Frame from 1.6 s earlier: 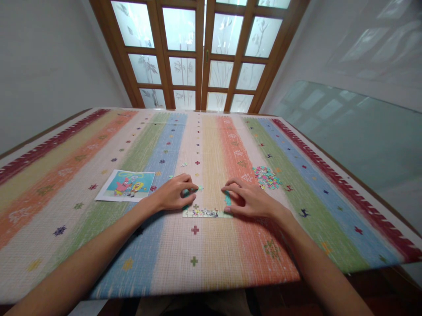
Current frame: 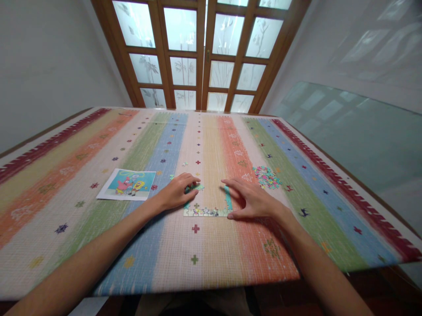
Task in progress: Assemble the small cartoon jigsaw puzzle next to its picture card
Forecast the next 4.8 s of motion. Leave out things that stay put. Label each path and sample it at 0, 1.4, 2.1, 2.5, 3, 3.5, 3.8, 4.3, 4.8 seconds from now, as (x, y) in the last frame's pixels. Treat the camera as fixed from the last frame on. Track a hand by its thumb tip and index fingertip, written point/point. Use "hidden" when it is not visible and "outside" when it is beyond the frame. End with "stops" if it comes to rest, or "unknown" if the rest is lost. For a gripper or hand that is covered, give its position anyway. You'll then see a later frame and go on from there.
small pale turquoise puzzle piece: (186, 165) (186, 165) (186, 165) (184, 168) (185, 172) (204, 185) stops
left hand: (196, 191)/(200, 185) (198, 193)/(204, 189) (186, 175)/(185, 170) (183, 174)/(185, 168) (184, 174)/(183, 173) (203, 188)/(201, 184) (206, 191)/(204, 187) (206, 192)/(205, 188) (204, 191)/(210, 188)

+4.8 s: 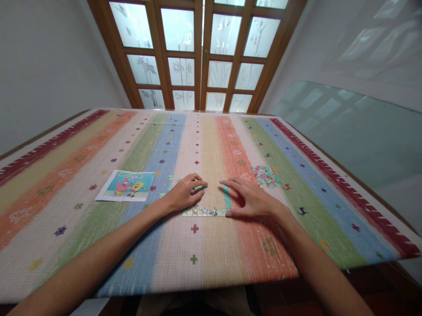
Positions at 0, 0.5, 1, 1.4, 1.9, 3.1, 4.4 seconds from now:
small turquoise puzzle piece: (162, 196) (162, 196) (162, 196) (162, 196) (162, 196) (166, 194) (208, 189)
left hand: (203, 191)/(209, 188) (203, 190)/(208, 191) (201, 191)/(204, 190) (184, 170)/(187, 171) (164, 199)/(161, 195) (162, 197)/(161, 195) (207, 187)/(204, 188)

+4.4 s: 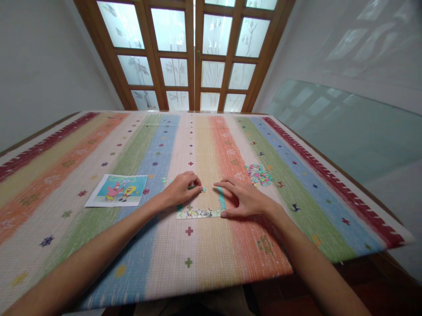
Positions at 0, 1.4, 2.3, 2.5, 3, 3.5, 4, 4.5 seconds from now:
left hand: (202, 188)/(199, 189) (199, 198)/(205, 195) (199, 198)/(205, 195) (199, 198)/(205, 194) (198, 197)/(203, 191) (184, 198)/(188, 181) (186, 217)/(191, 187) (184, 220)/(188, 187)

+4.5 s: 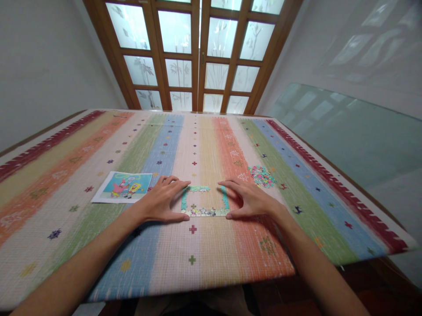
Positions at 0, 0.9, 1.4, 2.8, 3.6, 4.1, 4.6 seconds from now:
small turquoise puzzle piece: hidden hidden hidden (169, 190) (177, 187) (198, 202) (211, 194)
left hand: (187, 218)/(192, 186) (186, 217)/(192, 187) (176, 196)/(182, 177) (166, 186)/(167, 182) (176, 189)/(179, 187) (199, 203)/(196, 202) (193, 197)/(191, 193)
right hand: (228, 217)/(216, 186) (227, 216)/(217, 187) (222, 213)/(213, 185) (220, 210)/(212, 186) (219, 206)/(212, 187) (210, 225)/(200, 208) (214, 201)/(213, 198)

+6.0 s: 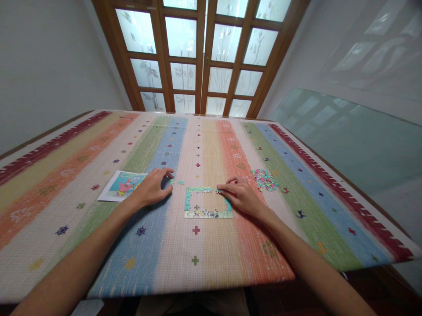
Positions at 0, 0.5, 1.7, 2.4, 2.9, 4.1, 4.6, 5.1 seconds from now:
small turquoise puzzle piece: (171, 181) (172, 181) (215, 191) (215, 190) (216, 190) hidden hidden hidden
left hand: (170, 186)/(173, 176) (171, 183)/(172, 176) (213, 189)/(213, 180) (212, 205)/(214, 200) (212, 206)/(215, 200) (212, 207)/(215, 200) (183, 181)/(188, 178) (178, 183)/(180, 182)
right hand: (221, 192)/(217, 190) (221, 193)/(216, 192) (219, 196)/(215, 193) (220, 196)/(216, 192) (219, 197)/(215, 191) (218, 199)/(209, 195) (217, 199)/(211, 197) (217, 198)/(211, 194)

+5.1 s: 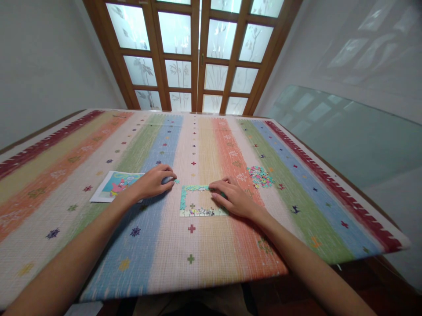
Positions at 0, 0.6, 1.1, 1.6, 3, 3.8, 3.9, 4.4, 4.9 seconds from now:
small turquoise puzzle piece: (177, 182) (196, 188) (207, 196) (215, 191) (215, 188) hidden hidden hidden hidden
left hand: (174, 182)/(175, 181) (193, 189)/(191, 190) (207, 197)/(203, 188) (193, 183)/(196, 183) (184, 196)/(191, 194) (186, 198)/(191, 189) (187, 205)/(190, 189) (185, 217)/(191, 186) (185, 209)/(188, 182)
right hand: (213, 196)/(207, 192) (214, 197)/(208, 188) (210, 203)/(203, 194) (215, 196)/(215, 193) (219, 190)/(215, 189) (219, 192)/(217, 190) (219, 194)/(218, 191) (225, 215)/(218, 185) (223, 207)/(217, 186)

